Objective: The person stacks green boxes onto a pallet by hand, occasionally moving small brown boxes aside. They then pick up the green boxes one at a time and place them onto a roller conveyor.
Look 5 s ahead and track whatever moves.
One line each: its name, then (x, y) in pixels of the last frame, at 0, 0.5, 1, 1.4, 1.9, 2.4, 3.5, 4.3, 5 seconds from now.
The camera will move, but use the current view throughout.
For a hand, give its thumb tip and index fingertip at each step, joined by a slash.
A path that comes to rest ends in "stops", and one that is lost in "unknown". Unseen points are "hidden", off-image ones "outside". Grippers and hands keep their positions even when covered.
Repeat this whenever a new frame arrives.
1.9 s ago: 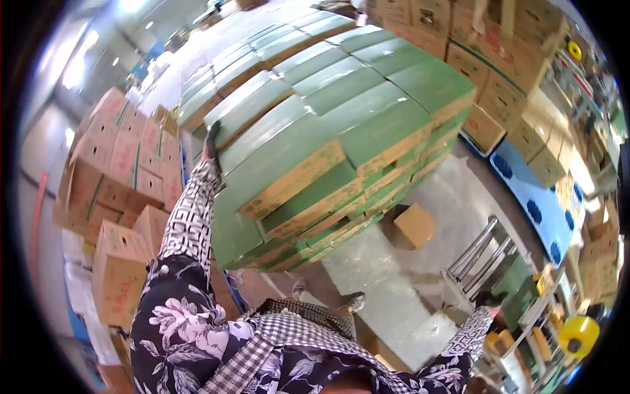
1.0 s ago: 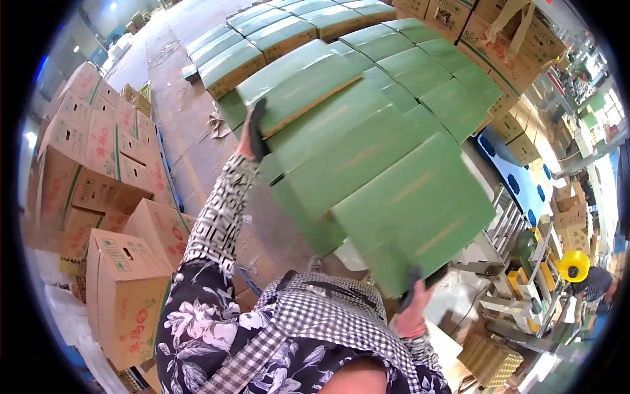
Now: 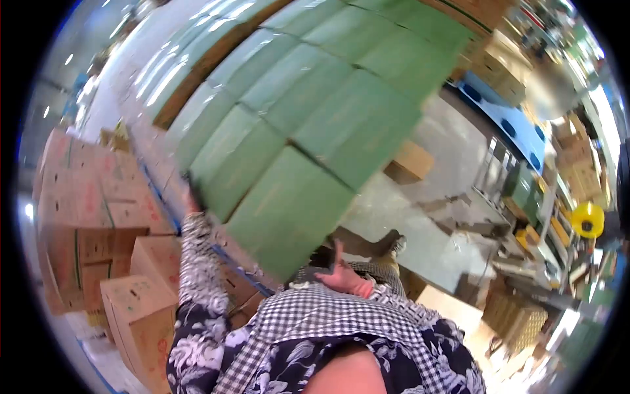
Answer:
green carton: (524, 192) (524, 192) (489, 161) (556, 148) (279, 114) (227, 112) (189, 96) (203, 124) (223, 106)
green carton: hidden (539, 186) (520, 176) (518, 188) (504, 147) (323, 97) stops
green carton: hidden hidden hidden hidden hidden hidden (522, 191) (518, 197) (397, 127)
left hand: (178, 177)/(186, 168) (175, 224)/(172, 213) (442, 169)/(441, 169) (416, 166)/(403, 148) (226, 136)/(240, 129) (206, 129)/(219, 123) (149, 126)/(151, 121) (171, 160)/(179, 151) (174, 128)/(180, 123)
right hand: (314, 276)/(330, 237) (480, 172)/(496, 159) (508, 202)/(503, 203) (513, 198)/(506, 191) (514, 186)/(508, 172) (418, 158)/(410, 146) (499, 203)/(495, 199) (502, 200)/(509, 201) (422, 175)/(421, 166)

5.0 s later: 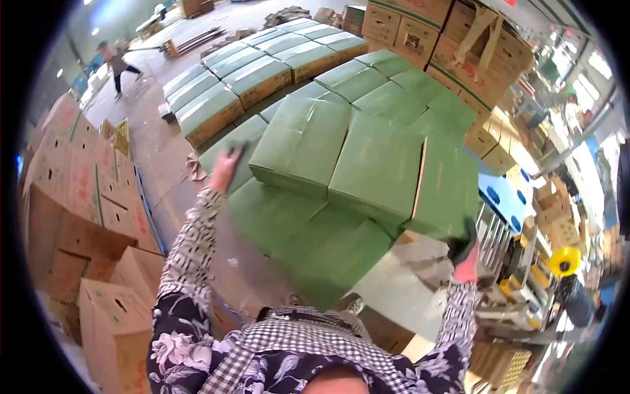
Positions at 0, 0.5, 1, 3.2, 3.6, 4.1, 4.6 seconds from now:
green carton: (300, 143) (302, 135) (196, 95) (198, 75) stops
green carton: (377, 165) (377, 171) (254, 78) (227, 52) stops
green carton: (445, 192) (439, 201) (304, 59) (257, 36) stops
green carton: hidden hidden hidden (512, 227) (512, 227) (512, 227) (473, 228)
left hand: (242, 147)/(244, 144) (267, 135)/(273, 127) (163, 109)/(168, 103) (305, 177)/(314, 154) (269, 183)/(285, 157) (409, 219)/(417, 202) (450, 221)/(442, 228)
right hand: (470, 228)/(466, 223) (465, 248)/(463, 234) (378, 91)/(374, 90) (366, 337)/(364, 330) (419, 293)/(415, 289) (492, 221)/(504, 221) (462, 248)/(468, 235)

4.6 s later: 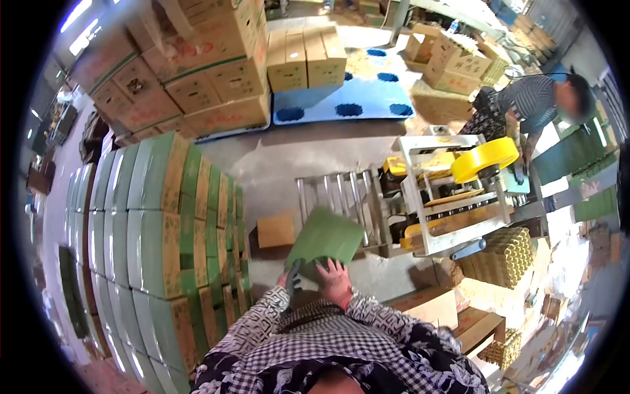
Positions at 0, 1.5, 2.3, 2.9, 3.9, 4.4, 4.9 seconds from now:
green carton: (325, 243) (146, 334) (137, 322) (152, 347) (167, 356) (167, 371) (162, 369)
left hand: (289, 264)/(294, 267) (157, 365)/(145, 366) (128, 327)/(119, 331) (145, 344)/(133, 345) (158, 380)/(165, 373) (167, 387)/(174, 382) (165, 382)/(170, 373)
right hand: (323, 281)/(321, 262) (360, 266)/(358, 266) (361, 248)/(361, 252) (400, 224)/(388, 231) unknown

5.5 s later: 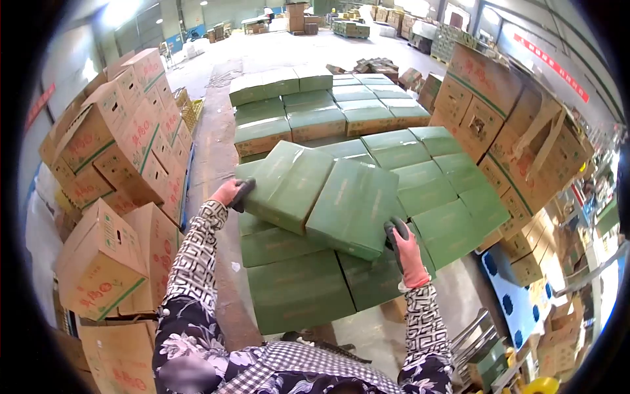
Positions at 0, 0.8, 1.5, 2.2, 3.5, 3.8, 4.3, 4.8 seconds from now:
green carton: (285, 184) (259, 151) (289, 183) (300, 185) (263, 102) (273, 121) stops
green carton: (352, 207) (356, 199) (356, 199) (356, 208) (289, 93) (303, 106) stops
green carton: (489, 364) (489, 364) (468, 286) (398, 227) (317, 89) (338, 100) stops
green carton: hidden hidden hidden hidden hidden (479, 324) (479, 324) (470, 292)
left hand: (249, 180)/(252, 191) (234, 169)/(227, 157) (256, 189)/(250, 186) (277, 193)/(281, 181) (248, 130)/(247, 125) (229, 140)/(230, 132) (429, 290)/(427, 292) (452, 274)/(450, 281)
right hand: (392, 238)/(394, 227) (468, 353)/(460, 349) (481, 323)/(481, 313) (448, 259)/(444, 253) (327, 116)/(328, 117) (402, 195)/(404, 188) (381, 356)/(377, 351) (392, 385)/(390, 382)

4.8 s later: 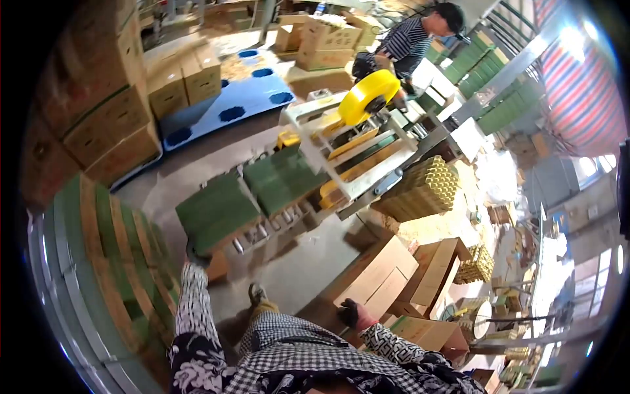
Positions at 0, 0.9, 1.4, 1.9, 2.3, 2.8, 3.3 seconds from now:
green carton: (219, 212) hidden hidden hidden hidden hidden outside
green carton: (283, 178) (291, 213) (163, 379) outside outside outside (168, 380)
green carton: hidden (347, 186) (347, 186) (347, 186) (347, 186) (311, 205) hidden
left hand: (194, 236)/(204, 234) outside outside outside unknown
right hand: (346, 299)/(341, 301) (306, 217)/(292, 229) (196, 334)/(189, 334) (299, 183)/(297, 198) (286, 186)/(281, 190) (306, 219)/(298, 223) (219, 231)/(211, 239)

